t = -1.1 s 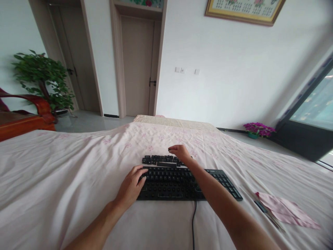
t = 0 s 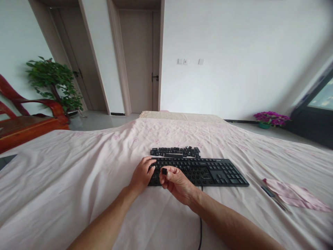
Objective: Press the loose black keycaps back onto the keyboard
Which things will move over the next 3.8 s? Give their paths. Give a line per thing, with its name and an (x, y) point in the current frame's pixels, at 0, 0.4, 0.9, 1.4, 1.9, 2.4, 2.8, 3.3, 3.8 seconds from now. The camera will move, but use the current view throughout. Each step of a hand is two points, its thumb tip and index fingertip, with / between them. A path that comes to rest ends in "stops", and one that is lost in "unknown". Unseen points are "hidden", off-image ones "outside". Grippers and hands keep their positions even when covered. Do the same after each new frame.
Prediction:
left hand: (152, 166)/(156, 161) (152, 166)/(157, 161) (152, 166)/(156, 161) (152, 166)/(156, 161) (166, 173)/(167, 166) (165, 173)/(167, 168) (165, 174)/(167, 171) (164, 170)/(166, 168) (164, 169)/(166, 166)

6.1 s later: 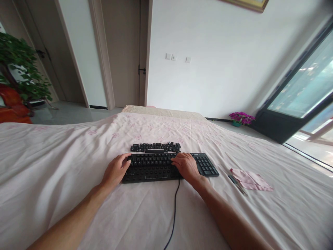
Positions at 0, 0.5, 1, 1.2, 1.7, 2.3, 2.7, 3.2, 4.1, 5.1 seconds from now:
small black keycap: hidden hidden hidden hidden hidden (172, 142) (168, 142) (171, 153) (173, 159) (177, 159)
right hand: (173, 162)/(171, 162) (173, 162)/(172, 163) (173, 161)/(172, 164) (173, 162)/(174, 166) (176, 168)/(171, 165) (174, 141)/(172, 141) (170, 141)/(169, 141) (173, 152)/(172, 154) (174, 162)/(172, 163) (179, 162)/(177, 158)

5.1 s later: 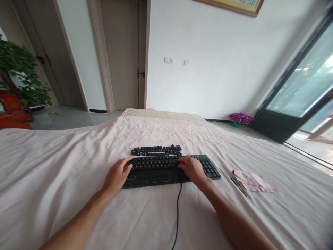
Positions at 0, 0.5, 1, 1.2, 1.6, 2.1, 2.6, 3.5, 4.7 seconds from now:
right hand: (180, 165)/(178, 161) (179, 165)/(177, 162) (177, 165)/(176, 162) (177, 165)/(175, 162) (178, 164)/(175, 162) (181, 166)/(179, 163) (180, 165)/(177, 164) (183, 169)/(178, 169) (179, 144)/(178, 145)

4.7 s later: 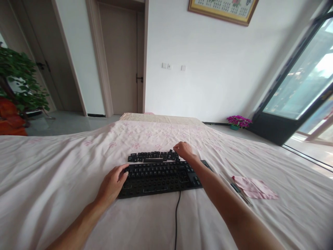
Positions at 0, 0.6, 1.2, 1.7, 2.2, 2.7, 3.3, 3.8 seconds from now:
small black keycap: (174, 149) (171, 148) (179, 169) stops
right hand: (177, 149)/(176, 150) (172, 147)/(172, 148) (182, 172)/(180, 173) (180, 173)/(178, 175) (182, 175)/(179, 172) (182, 172)/(179, 170) (181, 171)/(178, 171) (180, 171)/(180, 175)

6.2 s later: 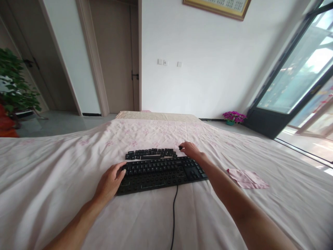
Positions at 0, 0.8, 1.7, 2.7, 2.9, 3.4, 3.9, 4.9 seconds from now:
wider black keycap: (181, 147) (182, 161) (182, 166) stops
right hand: (182, 150)/(179, 147) (185, 164)/(180, 158) (185, 171)/(180, 168) (186, 170)/(181, 170) (185, 172)/(181, 171) (185, 171)/(180, 168) (185, 171)/(181, 170) (187, 174)/(180, 169)

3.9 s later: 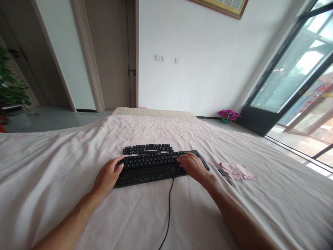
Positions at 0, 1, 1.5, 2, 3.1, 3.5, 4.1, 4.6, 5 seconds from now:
right hand: (181, 165)/(177, 163) (183, 167)/(176, 162) (185, 159)/(179, 155) (177, 164)/(175, 160) (180, 161)/(176, 158) (179, 161)/(175, 159) (178, 163)/(173, 159) (192, 157)/(188, 151) (207, 154)/(205, 151)

